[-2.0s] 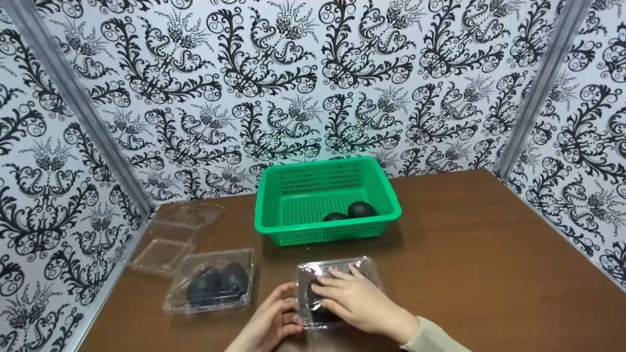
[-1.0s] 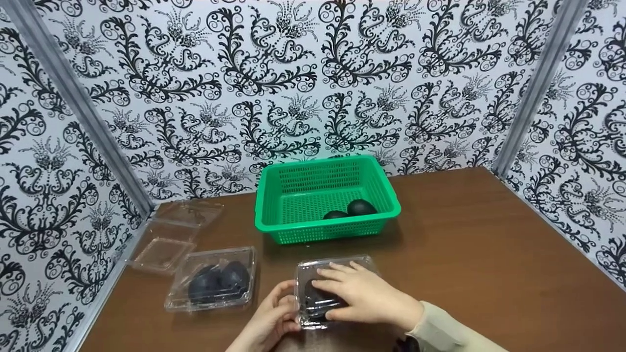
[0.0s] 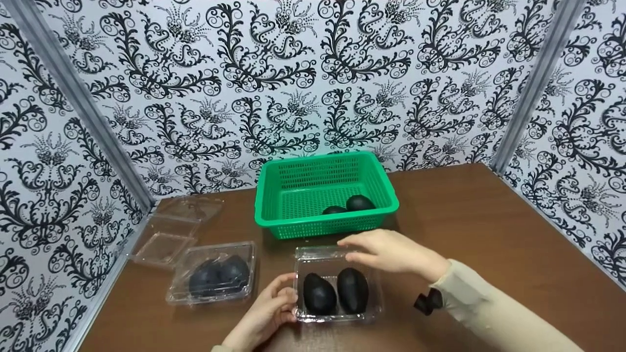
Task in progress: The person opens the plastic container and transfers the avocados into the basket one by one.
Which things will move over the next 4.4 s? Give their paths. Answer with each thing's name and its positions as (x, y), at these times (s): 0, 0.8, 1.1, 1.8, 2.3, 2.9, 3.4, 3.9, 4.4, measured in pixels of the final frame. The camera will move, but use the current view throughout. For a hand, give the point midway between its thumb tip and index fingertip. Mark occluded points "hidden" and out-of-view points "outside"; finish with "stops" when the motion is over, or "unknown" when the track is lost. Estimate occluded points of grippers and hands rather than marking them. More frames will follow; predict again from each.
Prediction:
clear plastic clamshell container: (337, 284) (337, 273) (338, 274) (342, 270) (345, 270) (349, 269) (352, 269) (356, 270) (357, 272)
left hand: (300, 290) (299, 291) (298, 296) (295, 279) (300, 292) (299, 285) (298, 274) (296, 269) (296, 265)
right hand: (343, 253) (352, 233) (354, 231) (363, 231) (375, 229) (385, 233) (395, 244) (403, 257) (412, 268)

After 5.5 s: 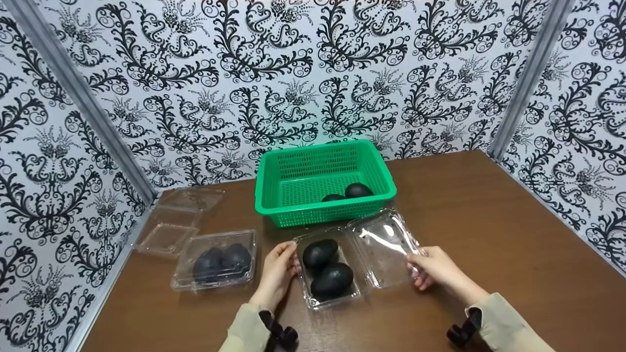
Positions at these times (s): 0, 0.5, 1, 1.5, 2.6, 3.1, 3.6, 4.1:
dark avocado: (332, 281) (332, 281) (332, 281) (332, 281) (332, 281) (332, 281) (318, 274) (315, 272)
left hand: (298, 248) (296, 241) (292, 237) (295, 248) (295, 258) stops
right hand: (409, 264) (407, 273) (411, 274) (411, 275) (402, 254) (336, 261) (324, 273) (321, 275)

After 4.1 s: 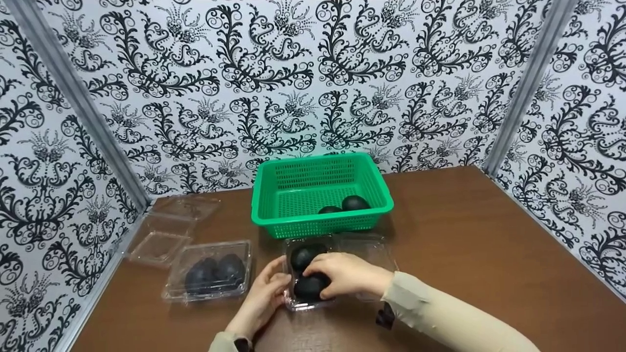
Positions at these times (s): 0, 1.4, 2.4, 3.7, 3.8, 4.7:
dark avocado: (315, 286) (313, 285) (313, 281) (317, 270) (317, 267) (316, 240)
right hand: (316, 289) (313, 288) (314, 283) (319, 271) (318, 269) (317, 243)

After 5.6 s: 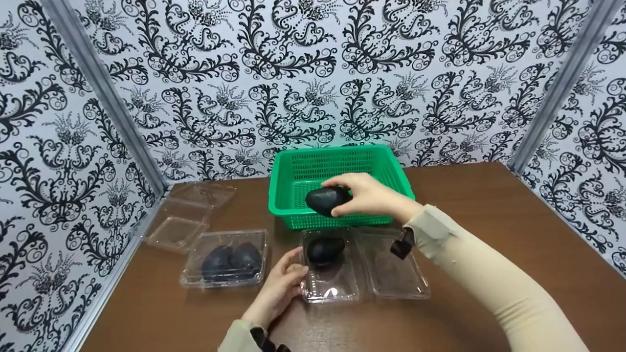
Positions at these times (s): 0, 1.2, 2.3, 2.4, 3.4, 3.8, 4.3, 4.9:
right hand: (329, 202) (327, 189) (320, 195) (319, 195) (320, 201) (321, 203) (326, 209) (326, 212)

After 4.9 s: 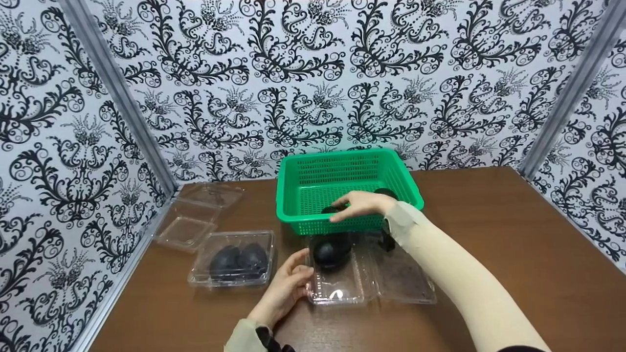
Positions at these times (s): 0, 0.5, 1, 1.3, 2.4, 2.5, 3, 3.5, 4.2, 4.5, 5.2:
right hand: (333, 214) (333, 214) (333, 213) (337, 213) (340, 246) (337, 251) (326, 256) (323, 260) (325, 262) (326, 261) (329, 267)

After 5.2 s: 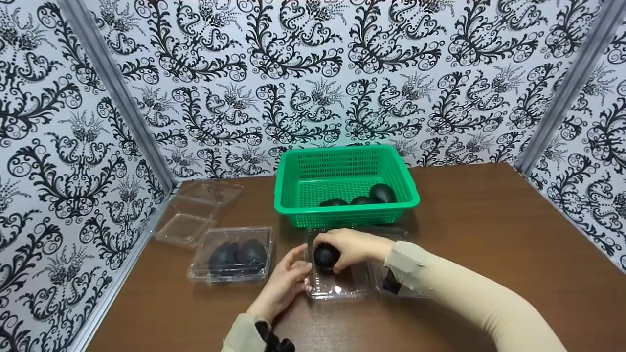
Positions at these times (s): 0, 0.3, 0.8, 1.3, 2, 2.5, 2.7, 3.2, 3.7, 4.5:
dark avocado: (329, 255) (328, 256) (329, 257) (329, 253) (331, 248) (334, 246) (334, 244) (332, 238) (332, 230) (331, 208)
right hand: (328, 262) (327, 262) (328, 262) (327, 259) (329, 252) (332, 250) (332, 247) (330, 242) (330, 235) (328, 213)

